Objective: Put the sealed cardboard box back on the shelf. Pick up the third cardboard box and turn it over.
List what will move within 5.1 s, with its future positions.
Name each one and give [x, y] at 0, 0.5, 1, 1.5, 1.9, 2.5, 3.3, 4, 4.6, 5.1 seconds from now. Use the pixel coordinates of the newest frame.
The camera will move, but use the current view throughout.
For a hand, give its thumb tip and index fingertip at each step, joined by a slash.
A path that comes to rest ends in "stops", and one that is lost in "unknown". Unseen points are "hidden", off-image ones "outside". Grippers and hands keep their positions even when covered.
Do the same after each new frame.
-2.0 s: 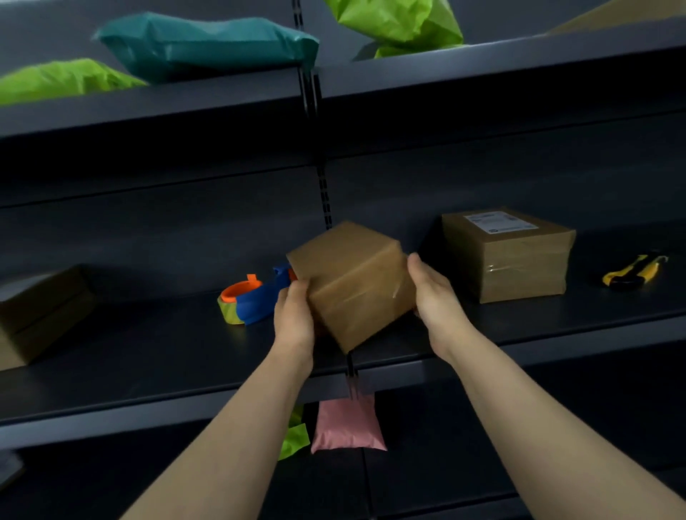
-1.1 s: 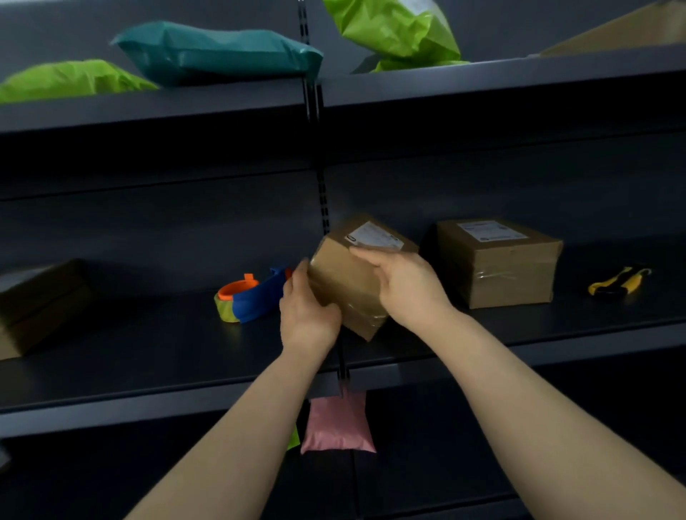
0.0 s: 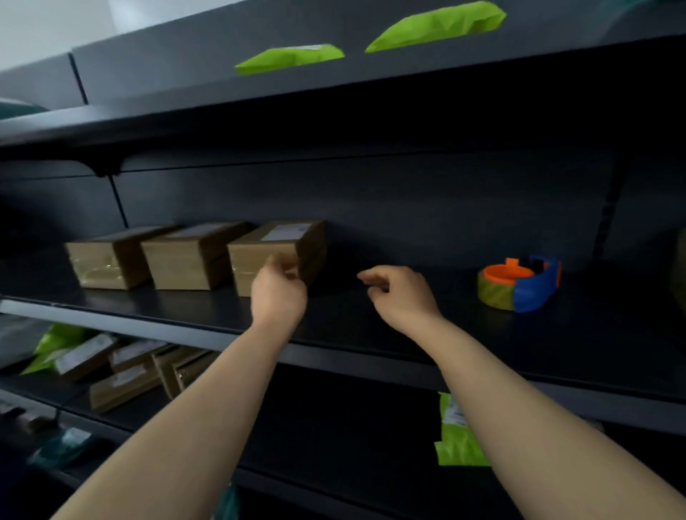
brown cardboard box with white label: [279, 253] [275, 258] [327, 264] [356, 267] [354, 264] [360, 261] [364, 272] [358, 271] [371, 270] [361, 266]
left hand: [286, 278]/[292, 257] [238, 277]/[218, 242] [288, 255]/[271, 244] [298, 249]/[303, 259] [280, 244]/[298, 252] [304, 242]/[311, 242] [288, 243]/[304, 249] [310, 264]/[290, 248] [319, 266]/[330, 259] [310, 260]/[322, 248]
right hand: [372, 286]/[355, 271] [293, 273]/[294, 231] [337, 264]/[313, 250] [399, 265]/[418, 240] [400, 286]/[407, 257] [415, 245]/[425, 238] [429, 251]/[419, 263] [400, 289]/[434, 252] [409, 287]/[400, 260] [432, 285]/[416, 261]

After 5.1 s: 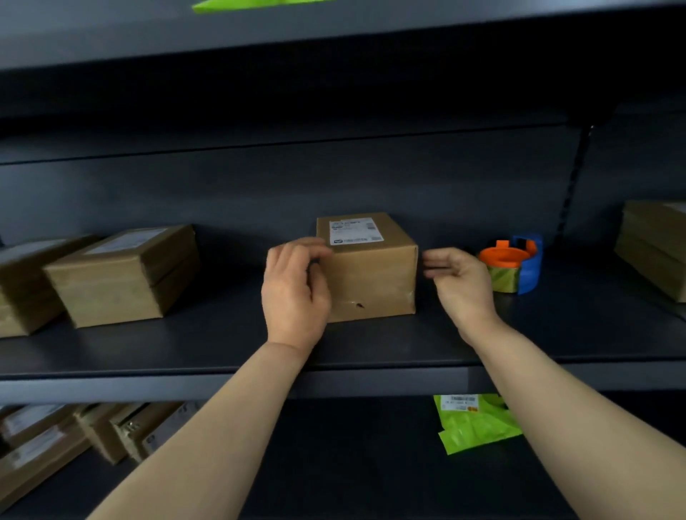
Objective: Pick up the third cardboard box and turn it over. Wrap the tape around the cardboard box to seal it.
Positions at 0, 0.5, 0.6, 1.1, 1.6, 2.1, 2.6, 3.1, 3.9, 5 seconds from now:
blue and orange tape dispenser: [511, 265] [511, 265] [512, 267] [515, 265] [476, 292] [385, 338] [365, 317] [358, 316] [315, 337] [294, 313]
left hand: [312, 266]/[327, 250] [487, 248]/[501, 242] [506, 254]/[505, 246] [534, 271]/[512, 241] [481, 327]/[475, 281] [379, 389]/[382, 319] [347, 395]/[327, 312] [316, 364]/[313, 341] [280, 334]/[280, 318] [248, 327]/[251, 312]
right hand: [440, 277]/[422, 254] [586, 277]/[564, 252] [597, 279]/[576, 256] [613, 276]/[605, 248] [569, 278]/[557, 271] [467, 304]/[464, 332] [438, 302]/[428, 293] [451, 343]/[446, 321] [401, 438]/[398, 435] [364, 388]/[356, 380]

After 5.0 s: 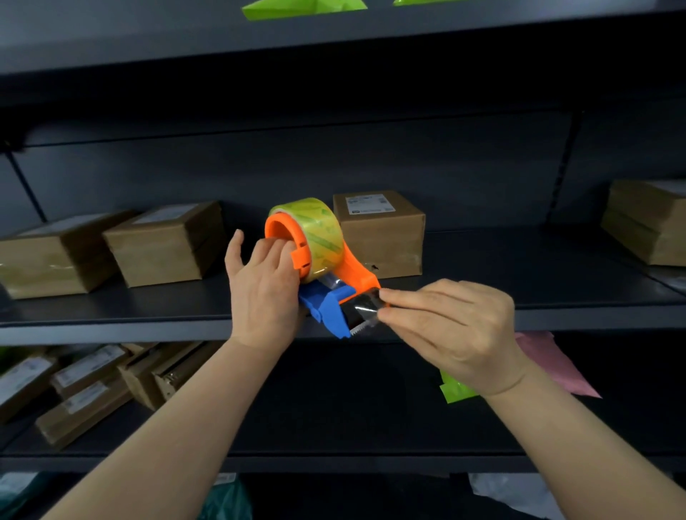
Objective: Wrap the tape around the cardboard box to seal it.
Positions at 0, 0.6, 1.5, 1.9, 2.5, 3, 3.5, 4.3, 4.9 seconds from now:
blue and orange tape dispenser: [323, 268] [370, 285] [318, 272] [309, 270] [313, 277] [314, 277] [312, 276] [313, 274] [302, 277]
left hand: [287, 278]/[290, 264] [360, 326]/[349, 254] [300, 304]/[303, 248] [294, 302]/[291, 248] [297, 309]/[294, 256] [293, 311]/[295, 255] [289, 307]/[292, 253] [291, 304]/[294, 250] [282, 305]/[287, 252]
right hand: [388, 310]/[382, 304] [425, 263]/[422, 268] [479, 246]/[478, 251] [458, 240]/[455, 244] [445, 252]/[449, 253] [437, 253]/[447, 252] [431, 254]/[441, 252] [412, 246]/[425, 241] [396, 260]/[376, 203]

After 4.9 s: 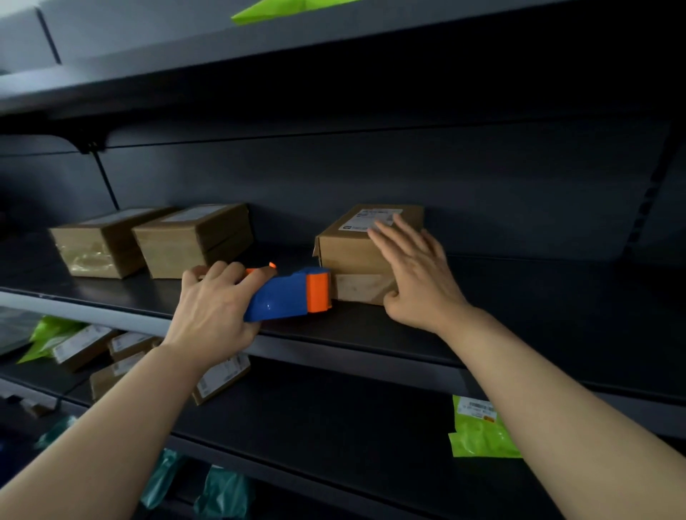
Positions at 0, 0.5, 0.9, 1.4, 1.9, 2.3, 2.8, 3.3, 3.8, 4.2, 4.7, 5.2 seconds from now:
brown cardboard box with white label: [370, 253] [362, 253] [363, 255] [362, 254] [362, 253] [358, 250] [364, 251] [361, 251] [352, 249] [351, 250] [320, 252] [341, 228]
blue and orange tape dispenser: [284, 294] [274, 287] [264, 279] [277, 272] [278, 275] [282, 277] [281, 279] [282, 279] [284, 280] [282, 281] [294, 287] [288, 277]
left hand: [259, 321]/[270, 266] [246, 309]/[259, 262] [237, 298]/[249, 256] [248, 294]/[262, 253] [252, 293]/[264, 253] [254, 294]/[268, 256] [252, 295]/[268, 256] [251, 298]/[268, 258] [253, 297]/[267, 257] [253, 295]/[267, 258] [262, 300]/[277, 259] [259, 291]/[271, 251]
right hand: [389, 289]/[371, 223] [376, 286]/[372, 234] [381, 284]/[375, 235] [384, 279]/[373, 238] [317, 233]/[332, 231] [323, 269]/[345, 221] [358, 284]/[363, 220] [321, 292]/[334, 210] [328, 254]/[339, 226] [316, 232]/[343, 234] [327, 255]/[320, 234] [396, 261]/[380, 222]

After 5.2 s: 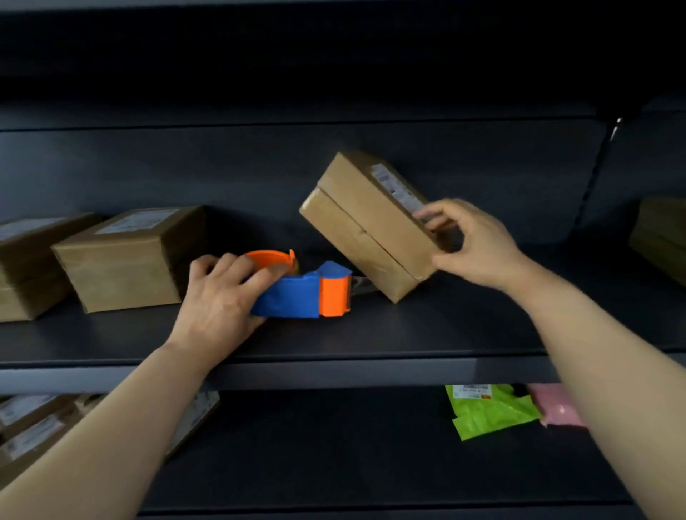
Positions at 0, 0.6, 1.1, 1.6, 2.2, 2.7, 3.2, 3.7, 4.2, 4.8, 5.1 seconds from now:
brown cardboard box with white label: [375, 226] [267, 237] [268, 238] [325, 242] [467, 248] [460, 260] [465, 257] [470, 256] [477, 252] [477, 244] [477, 241]
blue and orange tape dispenser: [298, 288] [287, 281] [270, 276] [273, 279] [381, 279] [393, 297] [341, 289] [320, 280] [341, 271] [350, 274] [350, 276]
left hand: [259, 310]/[278, 260] [256, 307]/[262, 258] [239, 303]/[246, 255] [243, 301]/[253, 252] [349, 298]/[369, 249] [363, 311]/[381, 267] [312, 305]/[335, 259] [287, 302]/[310, 254] [304, 286]/[331, 243] [319, 280]/[337, 246] [320, 287]/[340, 249]
right hand: [428, 257]/[411, 218] [330, 222]/[352, 204] [291, 240]/[306, 197] [352, 233]/[355, 207] [491, 248]/[474, 221] [392, 218]/[390, 203] [409, 234]/[396, 213] [416, 236]/[399, 216] [420, 236]/[398, 219] [403, 250]/[412, 221] [453, 226]/[456, 225]

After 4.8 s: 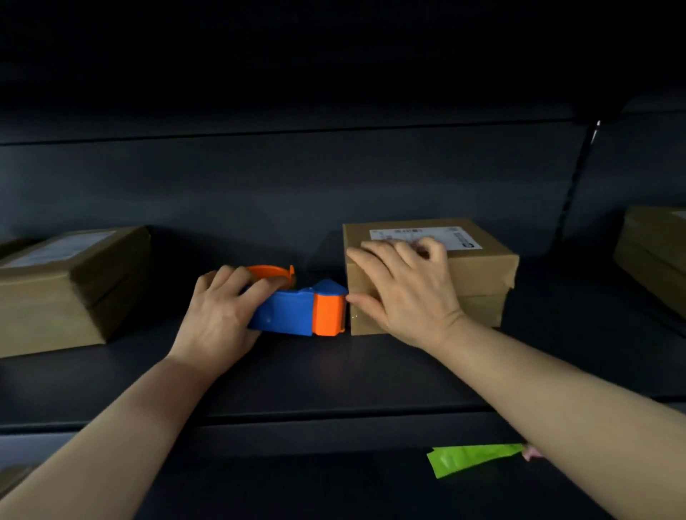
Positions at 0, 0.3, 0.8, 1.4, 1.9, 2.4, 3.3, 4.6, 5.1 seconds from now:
brown cardboard box with white label: [429, 276] [429, 271] [422, 268] [428, 265] [407, 274] [431, 282] [410, 274] [466, 294] [480, 286]
blue and orange tape dispenser: [295, 306] [296, 307] [296, 306] [295, 306] [303, 311] [285, 299] [326, 313] [283, 281] [335, 276]
left hand: [259, 315]/[280, 274] [262, 321]/[284, 278] [259, 324]/[280, 278] [268, 317]/[281, 277] [262, 320]/[284, 277] [251, 310]/[267, 267] [286, 315]/[309, 274] [252, 302]/[259, 258] [295, 296]/[313, 257]
right hand: [349, 281]/[364, 245] [406, 251]/[415, 247] [397, 305]/[405, 232] [317, 241]/[342, 218] [362, 265]/[340, 227] [419, 290]/[384, 246] [378, 269]/[386, 264] [466, 285]/[427, 256] [502, 274]/[448, 262]

